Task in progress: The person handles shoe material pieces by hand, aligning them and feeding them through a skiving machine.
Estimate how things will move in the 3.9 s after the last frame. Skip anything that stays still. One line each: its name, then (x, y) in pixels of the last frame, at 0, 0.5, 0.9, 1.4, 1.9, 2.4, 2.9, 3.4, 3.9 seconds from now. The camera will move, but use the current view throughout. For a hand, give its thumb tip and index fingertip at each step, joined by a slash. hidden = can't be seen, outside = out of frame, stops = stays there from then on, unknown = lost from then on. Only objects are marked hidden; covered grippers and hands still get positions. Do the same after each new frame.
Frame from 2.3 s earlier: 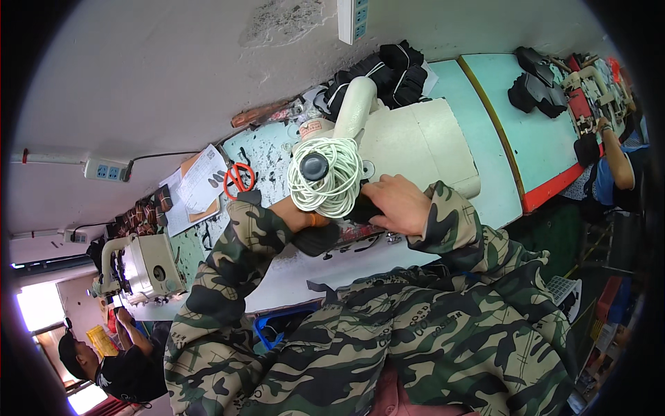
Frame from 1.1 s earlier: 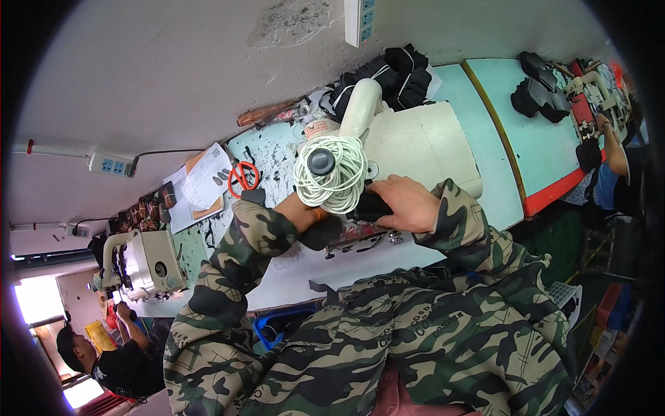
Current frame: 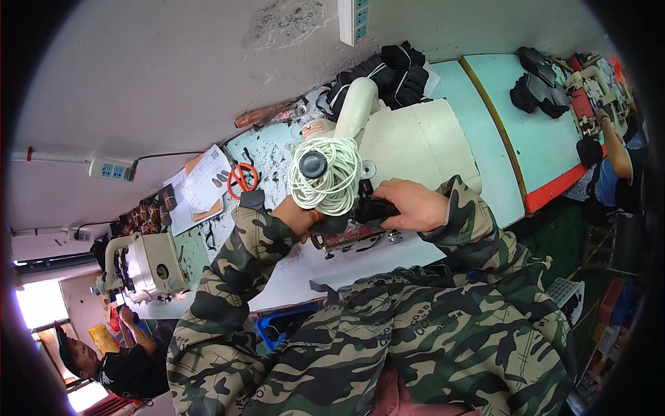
stack of black shoe pieces: (371, 210) (408, 167) (427, 134) (444, 144) stops
stack of black shoe pieces: hidden (288, 223) (288, 223) (288, 223) (291, 221) (297, 233) (353, 263) (410, 186) (376, 242)
left hand: (331, 205)/(334, 199) (418, 187)/(395, 153) (409, 187)/(398, 161) (277, 249)/(277, 247) (291, 229)/(279, 224) (292, 240)/(287, 235) (352, 273)/(345, 250) (400, 164)/(397, 157) (369, 241)/(376, 225)
right hand: (385, 222)/(376, 198) (416, 186)/(412, 152) (428, 144)/(434, 135) (305, 275)/(298, 247) (301, 220)/(308, 215) (296, 230)/(307, 228) (359, 271)/(351, 249) (412, 198)/(418, 174) (378, 243)/(376, 228)

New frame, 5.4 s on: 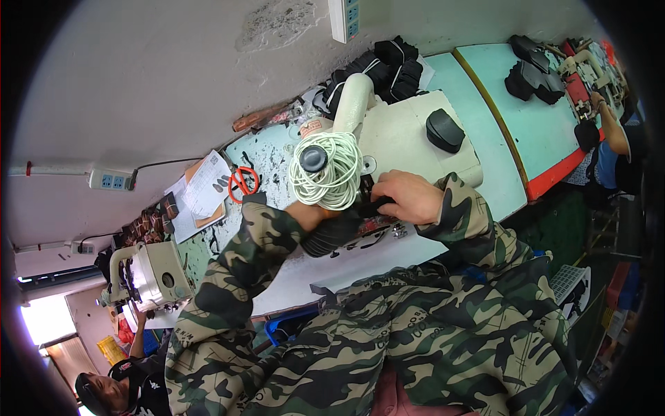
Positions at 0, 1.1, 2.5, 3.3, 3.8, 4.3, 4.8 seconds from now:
stack of black shoe pieces: (335, 230) (329, 225) (344, 221) (373, 204) (362, 209) (364, 209) (433, 138)
left hand: (337, 212)/(342, 192) (334, 209)/(341, 190) (337, 207)/(341, 189) (325, 204)/(331, 187) (333, 199)/(338, 185) (337, 197)/(343, 177) (403, 233)/(398, 196)
right hand: (383, 210)/(377, 198) (382, 211)/(375, 197) (383, 214)/(375, 195) (389, 214)/(383, 193) (382, 217)/(375, 197) (378, 217)/(369, 195) (431, 152)/(432, 138)

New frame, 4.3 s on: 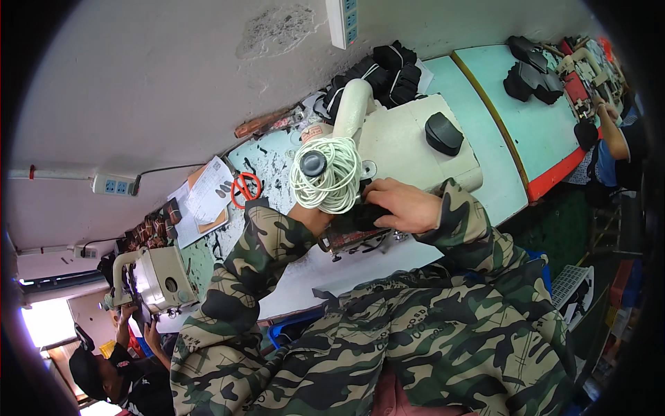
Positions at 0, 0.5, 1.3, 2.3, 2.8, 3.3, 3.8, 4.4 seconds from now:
stack of black shoe pieces: (363, 214) (426, 143) hidden hidden hidden hidden hidden hidden
stack of black shoe pieces: (258, 203) (258, 203) (258, 203) (258, 203) (249, 225) (225, 231) (243, 264) (370, 278)
left hand: (337, 202)/(343, 183) (403, 237)/(397, 201) (363, 253)/(364, 246) (357, 261)/(356, 254) (262, 237)/(242, 225) (269, 217)/(260, 229) (288, 251)/(276, 242) (348, 260)/(333, 248)
right hand: (378, 222)/(368, 200) (429, 156)/(430, 143) (433, 146)/(432, 105) (438, 149)/(452, 107) (377, 264)/(368, 239) (279, 234)/(274, 224) (295, 265)/(296, 246) (350, 276)/(356, 238)

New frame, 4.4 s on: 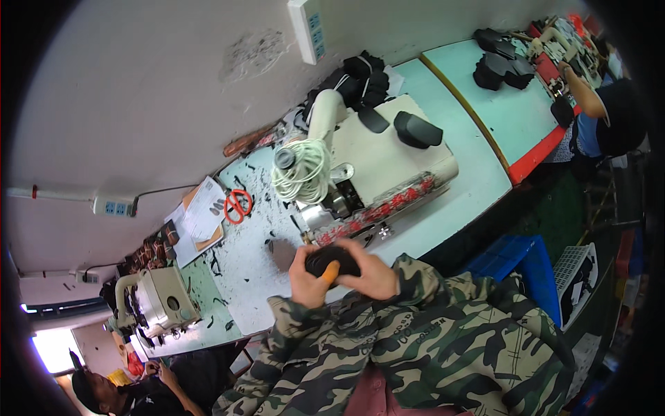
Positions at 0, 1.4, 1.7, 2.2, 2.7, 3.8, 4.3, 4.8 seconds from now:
stack of black shoe pieces: (332, 261) (359, 235) (338, 242) (322, 233) (316, 234) (324, 235) (327, 233) (328, 229)
left hand: (335, 263)/(320, 252) (341, 227)/(357, 219) (326, 233)/(336, 226) (310, 215)/(316, 216) (317, 215)/(323, 216) (319, 213)/(324, 214) (319, 220)/(324, 220) (322, 210)/(326, 211)
right hand: (340, 279)/(342, 242) (366, 235)/(362, 224) (345, 241)/(348, 236) (356, 217)/(355, 201) (366, 219)/(359, 208) (361, 219)/(356, 204) (357, 221)/(352, 204) (365, 226)/(358, 206)

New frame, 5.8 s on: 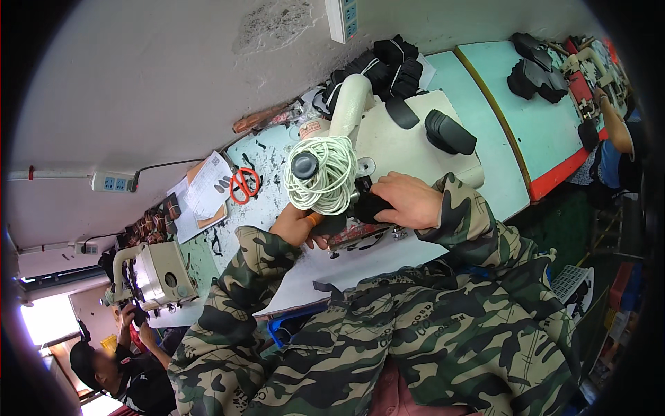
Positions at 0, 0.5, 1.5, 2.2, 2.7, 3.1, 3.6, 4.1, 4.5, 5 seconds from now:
stack of black shoe pieces: (449, 133) (449, 133) (447, 129) (423, 146) (423, 147) (414, 139) (401, 132) (394, 130) (411, 107) (431, 93)
single black shoe piece: hidden hidden hidden hidden hidden hidden hidden hidden (428, 142) (402, 137)
left hand: (322, 214)/(326, 208) (367, 232)/(367, 225) (435, 119)/(430, 109) (411, 133)/(415, 127) (420, 136)/(406, 121) (393, 126)/(392, 115) (398, 124)/(372, 123) (394, 124)/(377, 114) (384, 131)/(375, 122) (400, 161)/(392, 151)
right hand: (383, 217)/(379, 197) (381, 215)/(381, 193) (449, 129)/(460, 122) (431, 141)/(445, 124) (436, 137)/(430, 129) (412, 145)/(417, 116) (418, 115)/(415, 115) (408, 124)/(392, 128) (407, 113)/(402, 107) (429, 89)/(420, 86)

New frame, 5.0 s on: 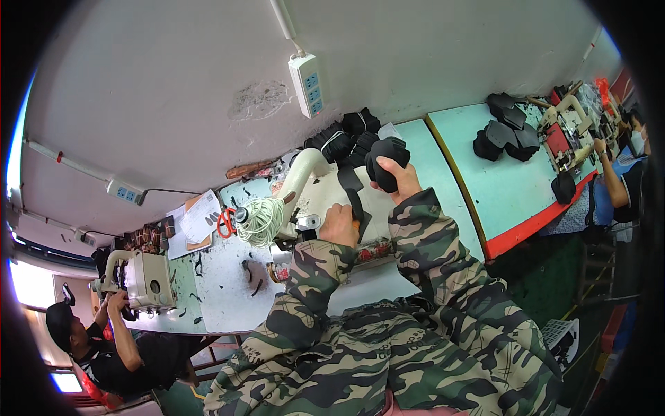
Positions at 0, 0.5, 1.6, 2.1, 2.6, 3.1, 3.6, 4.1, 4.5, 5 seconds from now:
stack of black shoe pieces: (387, 163) (382, 182) (402, 195) (398, 198) (392, 205) (385, 200) (357, 209) (367, 205) (374, 199) (382, 188)
single black shoe piece: (363, 224) (363, 224) (363, 224) (365, 222) (354, 182) hidden hidden hidden hidden hidden
single black shoe piece: (355, 203) (357, 198) (372, 188) hidden hidden hidden hidden hidden hidden hidden
left hand: (357, 223)/(349, 214) (344, 204)/(338, 202) (355, 190)/(360, 188) (357, 225)/(349, 221) (346, 180)/(329, 170) (366, 197)/(367, 186) (342, 192)/(334, 182) (372, 198)/(353, 175) (373, 198)/(356, 175) (365, 217)/(347, 193)
right hand: (381, 162)/(379, 156) (372, 186)/(372, 180) (416, 190)/(391, 182) (393, 206)/(391, 184) (389, 220)/(388, 198) (395, 219)/(380, 198) (373, 228)/(363, 178) (380, 223)/(372, 176) (385, 213)/(373, 170) (389, 202)/(385, 166)

